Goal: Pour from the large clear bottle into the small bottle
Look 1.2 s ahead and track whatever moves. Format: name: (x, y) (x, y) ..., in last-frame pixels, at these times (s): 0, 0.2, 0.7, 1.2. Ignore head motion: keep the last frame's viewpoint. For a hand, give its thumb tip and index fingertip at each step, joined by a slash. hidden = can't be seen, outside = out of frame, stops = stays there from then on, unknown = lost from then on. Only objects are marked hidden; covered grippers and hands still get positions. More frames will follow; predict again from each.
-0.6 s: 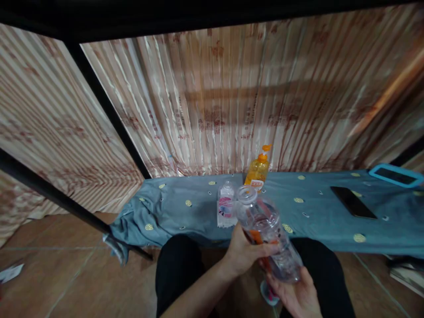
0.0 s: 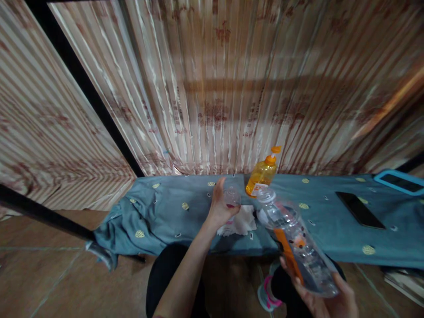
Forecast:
large clear plastic bottle: (298, 246) (289, 242) (286, 236) (292, 239)
left hand: (237, 206)/(227, 178) (234, 210)/(231, 188) (241, 209)/(236, 190) (242, 209)/(240, 191)
right hand: (330, 262)/(304, 249) (319, 260)/(300, 249) (315, 252)/(304, 244) (326, 254)/(308, 248)

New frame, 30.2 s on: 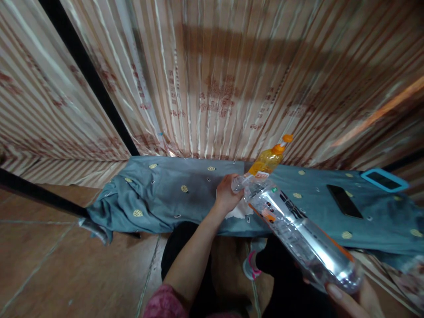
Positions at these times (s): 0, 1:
right hand: (325, 268)/(321, 240) (316, 265)/(314, 238)

